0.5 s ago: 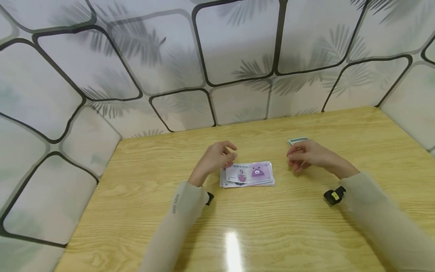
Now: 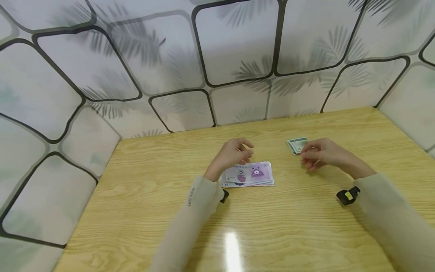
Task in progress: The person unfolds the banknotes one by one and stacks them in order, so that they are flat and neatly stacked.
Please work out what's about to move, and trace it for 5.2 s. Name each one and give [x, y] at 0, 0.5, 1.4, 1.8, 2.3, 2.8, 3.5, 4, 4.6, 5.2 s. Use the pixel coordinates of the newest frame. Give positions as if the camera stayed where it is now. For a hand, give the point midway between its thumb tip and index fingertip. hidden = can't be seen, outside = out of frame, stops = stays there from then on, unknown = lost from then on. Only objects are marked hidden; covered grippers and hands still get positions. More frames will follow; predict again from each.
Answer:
green banknote: [297, 145] [297, 145] [297, 145] [297, 145] [303, 145] [299, 144] [302, 141] [297, 140] [294, 139] [281, 135]
left hand: [252, 150] [263, 149] [276, 147] [284, 144] [287, 144] [289, 143] [286, 140] [288, 138] [283, 134] [257, 135]
right hand: [301, 155] [308, 152] [315, 144] [313, 142] [310, 141] [307, 141] [305, 131] [298, 132] stops

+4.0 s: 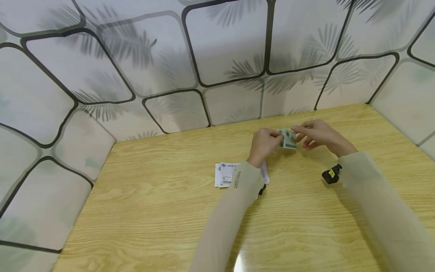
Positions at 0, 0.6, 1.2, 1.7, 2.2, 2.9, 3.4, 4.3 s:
green banknote: [288, 138] [285, 137] [273, 135] [265, 140] [260, 144] [250, 153] [245, 158] [242, 170]
left hand: [282, 136] [277, 132] [251, 134] [242, 137] [235, 143] [226, 151] [222, 157] [221, 166]
right hand: [291, 130] [293, 132] [292, 132] [287, 136] [281, 141] [273, 148] [268, 153] [261, 164]

